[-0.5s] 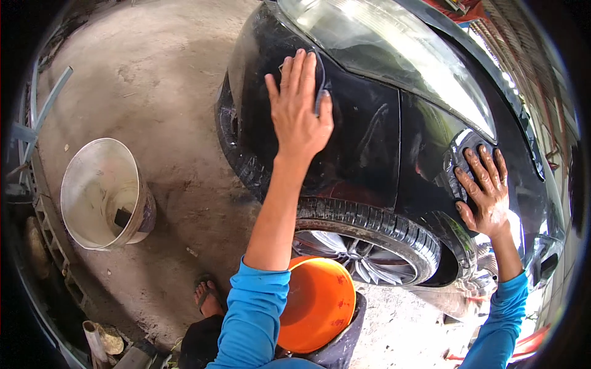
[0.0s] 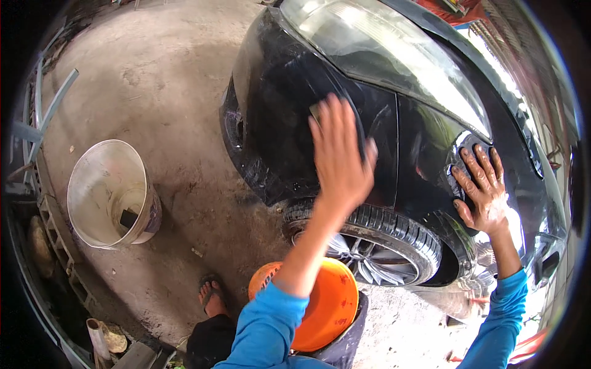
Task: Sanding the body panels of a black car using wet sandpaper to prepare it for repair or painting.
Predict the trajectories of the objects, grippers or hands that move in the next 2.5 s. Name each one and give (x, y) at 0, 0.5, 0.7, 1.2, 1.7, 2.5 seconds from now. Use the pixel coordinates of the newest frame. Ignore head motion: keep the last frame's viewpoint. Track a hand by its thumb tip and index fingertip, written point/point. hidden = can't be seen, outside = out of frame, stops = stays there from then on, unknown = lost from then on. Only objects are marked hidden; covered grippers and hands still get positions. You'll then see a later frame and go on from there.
sanding block with sandpaper: (337, 127) (357, 159) (315, 89) (372, 198) (376, 170) (366, 224)
left hand: (366, 133)/(340, 97) (380, 166)/(353, 128) (353, 105)/(319, 72) (395, 207)/(391, 170) (396, 198)/(390, 158) (382, 234)/(377, 204)

